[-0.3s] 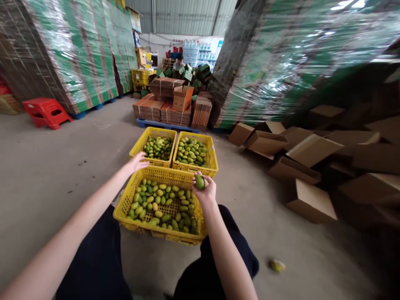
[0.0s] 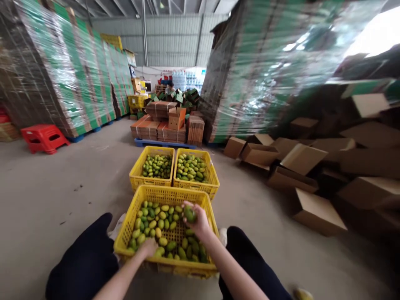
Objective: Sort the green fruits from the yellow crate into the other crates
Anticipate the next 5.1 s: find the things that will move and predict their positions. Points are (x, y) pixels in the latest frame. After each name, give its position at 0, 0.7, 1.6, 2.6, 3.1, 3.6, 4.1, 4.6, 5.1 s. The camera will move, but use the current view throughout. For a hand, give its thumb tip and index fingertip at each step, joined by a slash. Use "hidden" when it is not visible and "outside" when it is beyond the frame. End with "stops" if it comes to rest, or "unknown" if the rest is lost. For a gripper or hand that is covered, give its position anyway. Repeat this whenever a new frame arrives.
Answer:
green mango: (189, 214) (199, 168) hidden hidden hidden hidden hidden hidden hidden
large light green mango: hidden hidden hidden (190, 205) (202, 218) (197, 225) (177, 228) (188, 212) (190, 190)
left hand: (163, 246)/(161, 247) (154, 241)/(155, 247) (154, 244)/(155, 249) (154, 241)/(154, 245) (150, 244)/(148, 244) (153, 231)/(153, 227) (141, 239)/(144, 232) unknown
right hand: (190, 208)/(186, 202) (206, 167)/(205, 168) (183, 235)/(185, 231) (192, 211)/(193, 203) (191, 226)/(194, 222) (184, 228)/(189, 227) (167, 236)/(169, 234) (185, 209)/(181, 213) (187, 190)/(188, 194)

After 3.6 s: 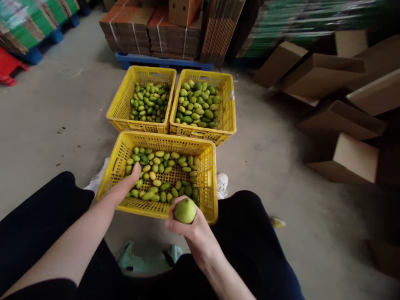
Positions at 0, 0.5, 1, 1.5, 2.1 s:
large light green mango: (185, 211) (150, 221) (169, 202) (178, 163) (165, 170)
small green mango: hidden hidden hidden (128, 142) (140, 159)
left hand: (149, 174)/(149, 169) (137, 181)/(140, 175) unknown
right hand: (161, 223)/(173, 210) (122, 248)/(139, 225) (162, 202)/(160, 198) (171, 166)/(175, 168) (158, 173)/(169, 165)

